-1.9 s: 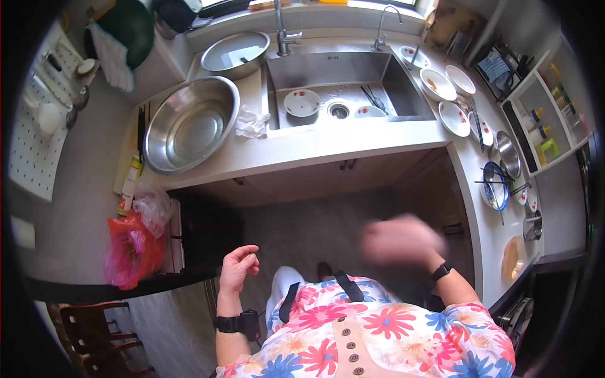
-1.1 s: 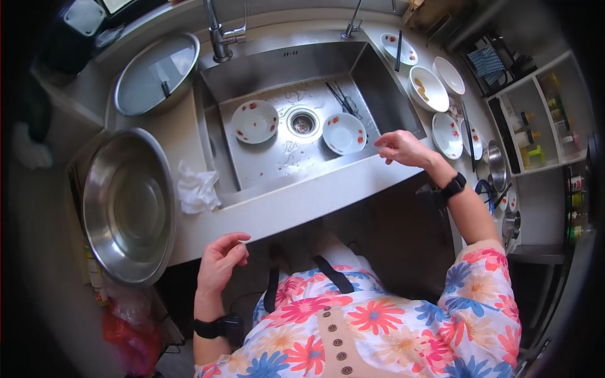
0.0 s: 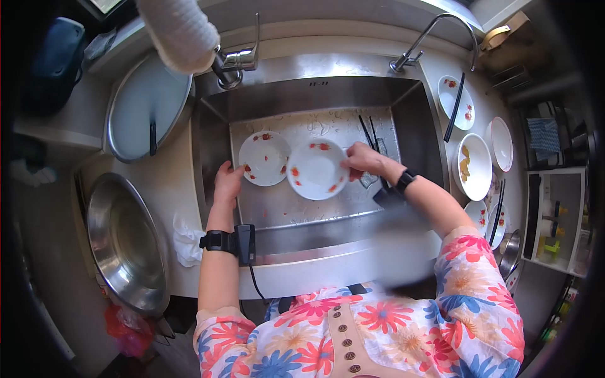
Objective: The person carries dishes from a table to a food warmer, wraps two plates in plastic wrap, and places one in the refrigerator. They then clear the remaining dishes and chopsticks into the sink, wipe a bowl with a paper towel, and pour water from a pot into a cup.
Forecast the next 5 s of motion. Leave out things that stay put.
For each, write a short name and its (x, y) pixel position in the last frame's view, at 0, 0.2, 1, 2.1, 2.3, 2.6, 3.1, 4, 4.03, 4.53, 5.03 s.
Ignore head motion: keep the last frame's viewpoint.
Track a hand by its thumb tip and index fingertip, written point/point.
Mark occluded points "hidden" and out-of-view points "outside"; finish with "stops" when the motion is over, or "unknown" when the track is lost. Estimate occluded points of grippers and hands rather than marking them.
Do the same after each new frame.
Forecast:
small white bowl with red flowers: (318, 169) (277, 157) (272, 165) stops
bunch of black chopsticks: (369, 135) (369, 135) (370, 132) (387, 124) (448, 116) (452, 98) (510, 201) (490, 284) (490, 283) (496, 297) (504, 269)
pair of black chopsticks: (455, 107) (455, 107) (455, 107) (455, 107) (455, 107) (467, 92) hidden hidden hidden hidden hidden
left hand: (243, 167)/(230, 161) (245, 162)/(232, 164) (255, 174)/(250, 165) (257, 182)/(254, 170) (255, 184)/(253, 171) (257, 181)/(255, 172) (242, 181)/(241, 176) (227, 163)/(227, 165) (228, 163)/(228, 165) (258, 191)/(254, 184) (313, 262)/(303, 244)
right hand: (344, 165)/(346, 167) (305, 156)/(307, 161) (363, 148)/(361, 147) (395, 132)/(391, 129) (454, 100)/(452, 100) (455, 100)/(462, 100) (512, 197)/(514, 196) (485, 286)/(485, 295) (484, 284)/(486, 294) (494, 301)/(494, 301) (501, 266)/(498, 271)

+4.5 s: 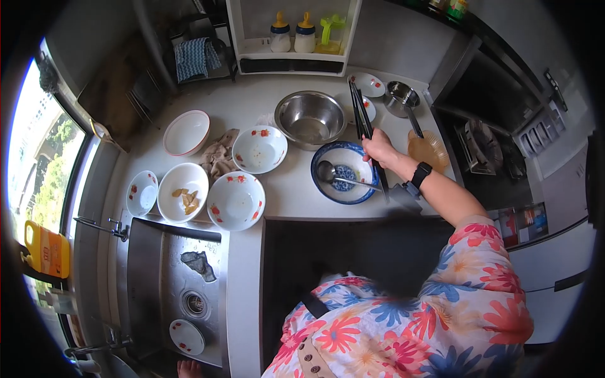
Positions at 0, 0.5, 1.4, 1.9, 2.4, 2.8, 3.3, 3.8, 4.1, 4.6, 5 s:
bunch of black chopsticks: (366, 130) (356, 98) (191, 364) outside outside stops
left hand: (180, 362)/(182, 360) (206, 365)/(199, 362) unknown
right hand: (363, 140)/(365, 139) (350, 104)/(357, 108) (190, 377)/(191, 373) outside outside outside outside outside/(212, 377) (226, 355)/(225, 348) (239, 296)/(239, 291) (217, 291)/(218, 286)

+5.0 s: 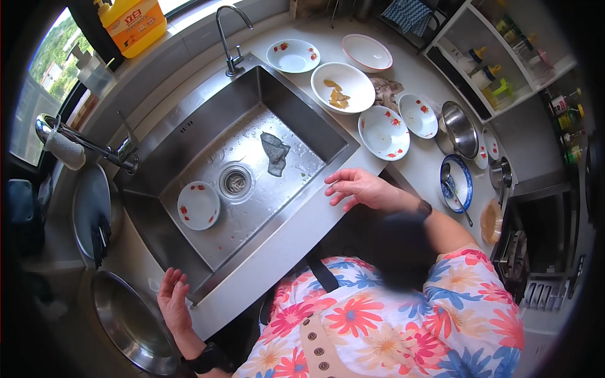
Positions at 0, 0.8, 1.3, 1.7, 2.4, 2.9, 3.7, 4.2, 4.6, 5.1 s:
plain white bowl: (342, 88) (340, 86) (196, 293) outside outside outside outside outside outside outside
crumpled white paper towel: (159, 286) (159, 286) (159, 286) (159, 286) (190, 291) outside outside outside outside (148, 342)
left hand: (180, 282)/(171, 269) (190, 303)/(182, 290) (219, 349)/(204, 332) outside outside outside outside unknown
right hand: (335, 185)/(328, 182) (341, 105)/(332, 102) (235, 277)/(235, 279) outside (178, 300)/(170, 294) outside outside outside outside (137, 341)/(138, 343)

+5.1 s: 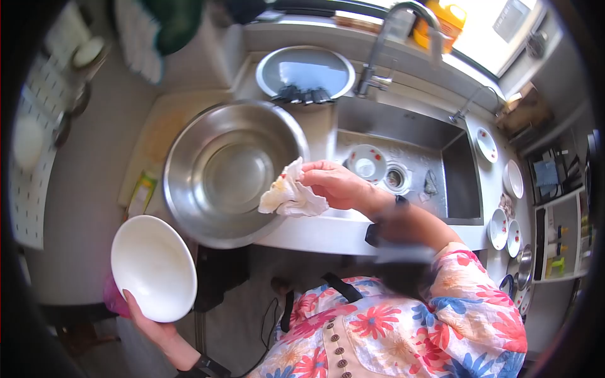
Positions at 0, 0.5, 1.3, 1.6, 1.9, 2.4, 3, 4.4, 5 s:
plain white bowl: (153, 268) (357, 174) (375, 166) (372, 179) (370, 182) (390, 182) (407, 188) (438, 199) (438, 199)
crumpled white paper towel: (291, 192) (418, 109) (457, 48) (458, 19) (467, 28) (505, 97) hidden (494, 194) (482, 190)
yellow dish soap jug: (441, 26) (441, 26) (441, 26) (439, 25) (440, 32) (470, 92) (505, 176) (509, 170) (509, 170)
left hand: (131, 287)/(139, 268) (341, 164)/(335, 160) (366, 151)/(360, 149) (367, 162)/(358, 158) (366, 165)/(356, 161) (390, 164)/(382, 160) (411, 173)/(404, 168) (445, 178)/(438, 168) (484, 184)/(483, 181)
right hand: (299, 177)/(282, 180) (414, 105)/(410, 99) (455, 40)/(452, 38) (455, 9)/(454, 2) (456, 21)/(453, 13) (501, 84)/(496, 75) (524, 164)/(527, 158) (500, 193)/(497, 189) (491, 188)/(487, 187)

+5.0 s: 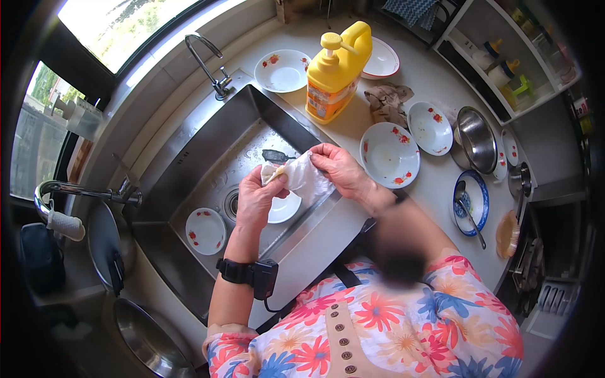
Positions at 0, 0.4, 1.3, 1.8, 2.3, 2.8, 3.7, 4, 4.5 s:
crumpled white paper towel: (295, 176) (285, 166) (333, 135) (362, 130) hidden hidden hidden hidden hidden
small steel saucepan: (519, 180) (519, 180) (519, 180) (519, 180) (523, 182) (522, 182) (337, 341) outside outside
left hand: (285, 176)/(284, 168) (264, 171)/(261, 165) (315, 136)/(322, 123) (357, 127)/(360, 124) (374, 120)/(358, 122) (360, 223)/(350, 211) outside outside outside
right hand: (311, 153)/(306, 154) (295, 163)/(289, 159) (399, 93)/(389, 81) (474, 202)/(471, 193) (522, 209)/(525, 209) (518, 202)/(519, 209) outside outside outside

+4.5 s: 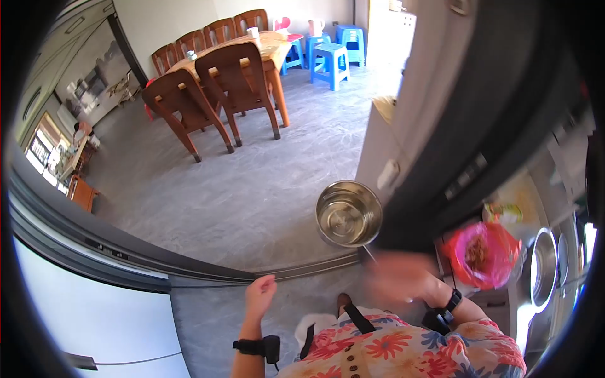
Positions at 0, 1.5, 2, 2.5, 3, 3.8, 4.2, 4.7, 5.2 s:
small steel saucepan: (349, 215) (275, 21) (267, 16) (258, 15) (255, 17) (254, 18) (255, 16) (246, 23) (228, 51)
left hand: (276, 287)/(273, 279) (239, 98)/(239, 100) (265, 99)/(265, 102) (276, 90)/(276, 95) (280, 90)/(279, 94) (278, 87)/(278, 93) (282, 88)/(281, 92) (288, 100)/(289, 104) (312, 135)/(311, 140)
right hand: (378, 278)/(381, 279) (284, 28)/(286, 29) (274, 23)/(276, 23) (263, 22)/(265, 22) (261, 24)/(262, 24) (262, 25)/(264, 25) (261, 24)/(262, 23) (261, 23)/(262, 23) (242, 47)/(241, 50)

